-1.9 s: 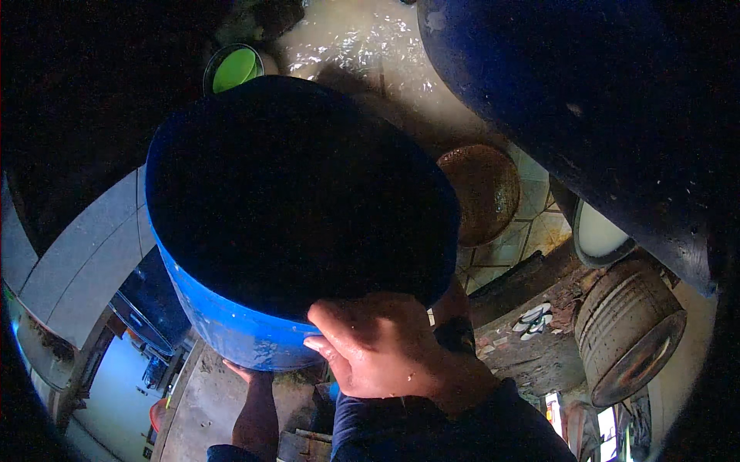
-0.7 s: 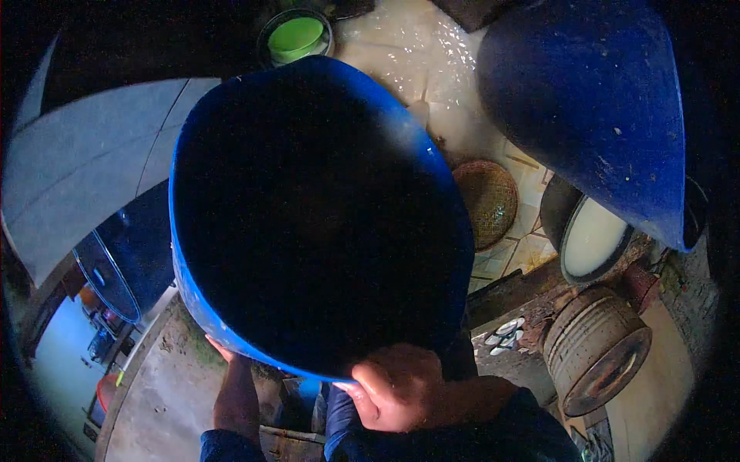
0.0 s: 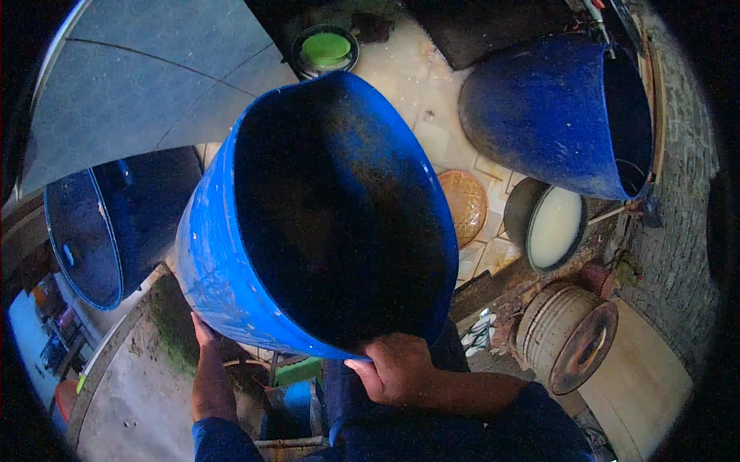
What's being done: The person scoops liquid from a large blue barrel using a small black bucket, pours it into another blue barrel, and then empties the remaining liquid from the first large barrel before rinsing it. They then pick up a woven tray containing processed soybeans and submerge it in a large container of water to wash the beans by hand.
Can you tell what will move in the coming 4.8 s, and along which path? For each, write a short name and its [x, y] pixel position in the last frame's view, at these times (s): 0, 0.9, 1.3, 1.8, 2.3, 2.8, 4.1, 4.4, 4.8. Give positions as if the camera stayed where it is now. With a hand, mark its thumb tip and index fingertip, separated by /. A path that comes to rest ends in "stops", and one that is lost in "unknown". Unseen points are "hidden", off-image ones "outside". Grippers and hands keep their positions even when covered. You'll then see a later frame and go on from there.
large blue plastic barrel with warped rim: [318, 219] [379, 244] [405, 268] [423, 273] [435, 275] [455, 282] [437, 278] [420, 262] [396, 244]
left hand: [190, 311]/[204, 300] [185, 267]/[207, 254] [189, 273]/[204, 264] [201, 288]/[214, 275] [206, 302]/[220, 281] [230, 331]/[235, 298] [168, 324]/[180, 292] [186, 275]/[203, 261] [177, 264]/[200, 251]
right hand: [349, 367]/[367, 360] [461, 339]/[470, 333] [494, 338]/[499, 335] [508, 328]/[512, 326] [517, 323]/[519, 322] [526, 320]/[526, 319] [527, 357]/[527, 354] [499, 380]/[505, 378] [451, 399]/[457, 392]

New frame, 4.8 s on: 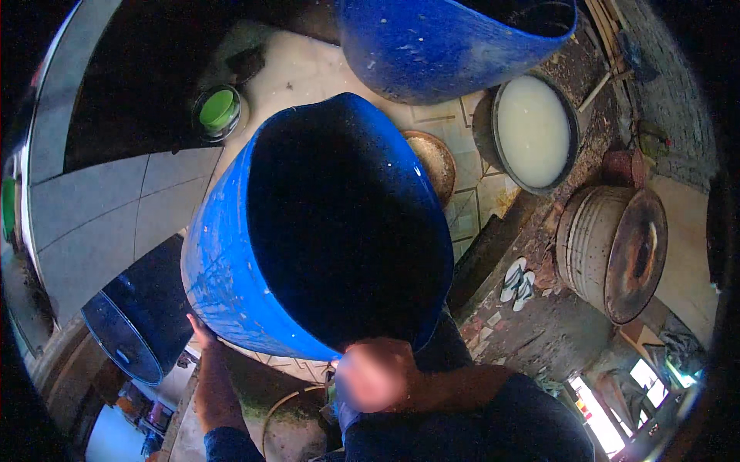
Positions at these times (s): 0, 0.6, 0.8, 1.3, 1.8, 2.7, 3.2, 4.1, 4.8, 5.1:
large blue plastic barrel with warped rim: [318, 231] [227, 279] [212, 283] [198, 295] [213, 285] [250, 281] [233, 272] [259, 243] stops
round woven tray of soybeans: [429, 167] [429, 167] [429, 167] [429, 167] [429, 167] [429, 167] [429, 167] [429, 167] [415, 176] [414, 171]
left hand: [186, 314]/[203, 300] [187, 374]/[139, 329] [183, 377]/[139, 339] [184, 388]/[146, 359] [182, 384]/[148, 354] [163, 380]/[139, 355] [156, 372]/[157, 369] [245, 345]/[219, 340] [278, 345]/[254, 335] [277, 346]/[254, 337]
right hand: [342, 366]/[345, 358] [275, 406]/[261, 382] [322, 259]/[320, 236] [379, 180]/[362, 164] [387, 204]/[373, 190] [423, 195]/[427, 193] [376, 232]/[377, 220] [413, 206]/[410, 209] [424, 207]/[415, 208] [426, 209]/[421, 210]

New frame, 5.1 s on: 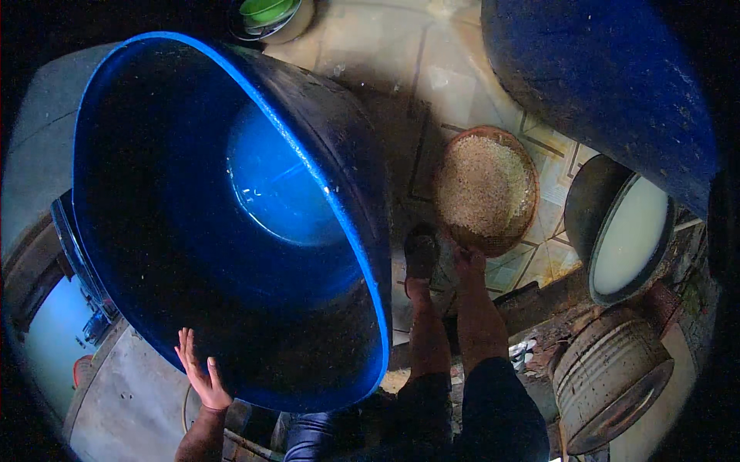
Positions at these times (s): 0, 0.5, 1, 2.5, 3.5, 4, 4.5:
large blue plastic barrel with warped rim: [237, 219] [222, 218] [171, 265] [101, 377] stops
round woven tray of soybeans: [486, 191] [488, 217] [553, 356] hidden hidden hidden hidden
left hand: [211, 357]/[190, 331] [216, 343]/[201, 319] [234, 325]/[214, 306] unknown
right hand: [475, 243]/[469, 240] [486, 275]/[484, 264] [519, 366]/[522, 337] unknown

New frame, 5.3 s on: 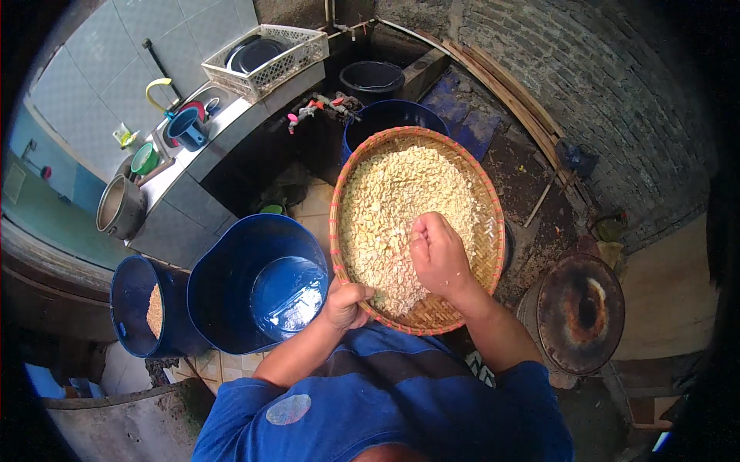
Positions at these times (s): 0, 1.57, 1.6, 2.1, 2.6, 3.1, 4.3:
round woven tray of soybeans: [417, 231] [402, 226] [403, 226] [425, 227] [421, 225] [435, 228] [457, 222]
left hand: [369, 293]/[383, 243] [337, 289]/[350, 250] [337, 288]/[352, 249] [353, 272]/[368, 230] [349, 274]/[362, 233] [354, 265]/[372, 226] [372, 221]/[364, 198]
right hand: [419, 232]/[419, 229] [526, 299]/[523, 297] [528, 294]/[524, 291] [525, 249]/[518, 246] [533, 265]/[530, 256] [512, 234]/[509, 225] [543, 245]/[538, 230]

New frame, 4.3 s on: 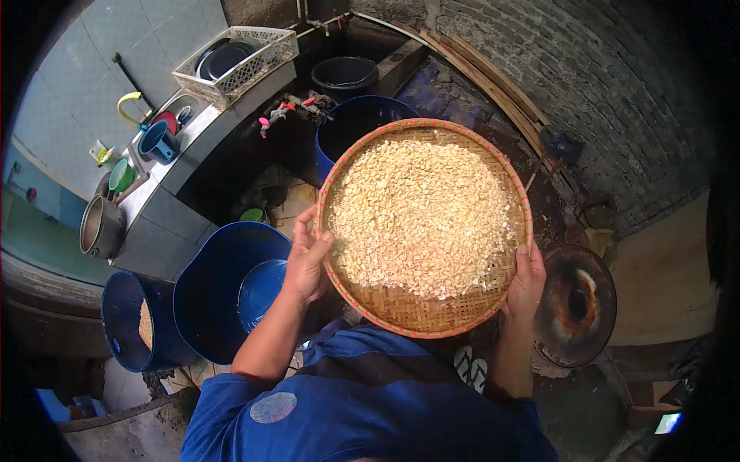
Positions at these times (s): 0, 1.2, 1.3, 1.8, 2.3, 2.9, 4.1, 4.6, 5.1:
round woven tray of soybeans: [424, 228] [423, 234] [422, 231] [422, 251] [422, 249] [402, 253] [408, 265] [397, 289] [417, 259]
left hand: [331, 233]/[324, 207] [323, 223]/[325, 197] [326, 227]/[324, 201] [332, 169]/[363, 170] [353, 193]/[366, 169] [344, 221]/[350, 206] [364, 230]/[364, 224] [356, 267]/[353, 261] [377, 250]/[380, 243]
right hand: [523, 246]/[518, 230] [535, 236]/[512, 220] [524, 241]/[508, 221] [519, 260]/[504, 220] [526, 238]/[503, 226] [463, 264]/[463, 257] [449, 293]/[454, 289] [440, 311]/[446, 308] [459, 270]/[458, 270]

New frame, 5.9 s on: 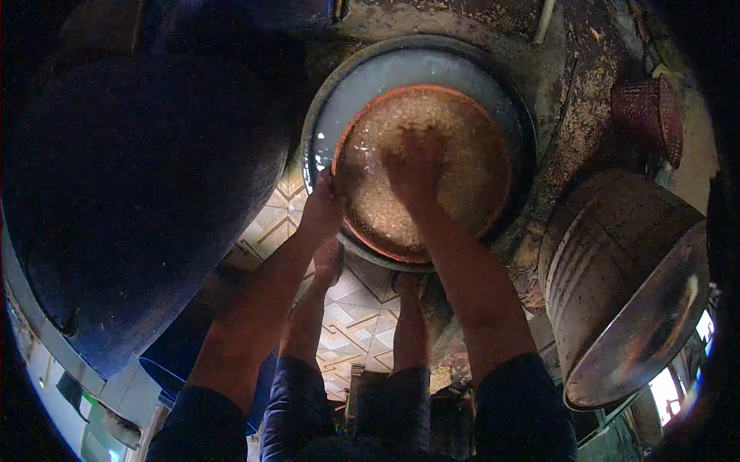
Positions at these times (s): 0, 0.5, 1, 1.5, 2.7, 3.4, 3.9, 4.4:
round woven tray of soybeans: [422, 173] [416, 176] [416, 176] [406, 172] [409, 167] [402, 173] [409, 180] [411, 175]
left hand: [338, 181]/[341, 170] [338, 173]/[341, 167] [341, 185]/[332, 160] [321, 168]/[328, 158] [322, 173]/[333, 159] [326, 173]/[328, 154] [336, 175]/[334, 156] [331, 180]/[323, 152]
right hand: [390, 155]/[409, 128] [484, 190]/[492, 179] [481, 197]/[488, 185] [465, 183]/[489, 159] [377, 191]/[382, 169] [462, 192]/[478, 176] [482, 201]/[484, 185] [488, 186]/[492, 172]

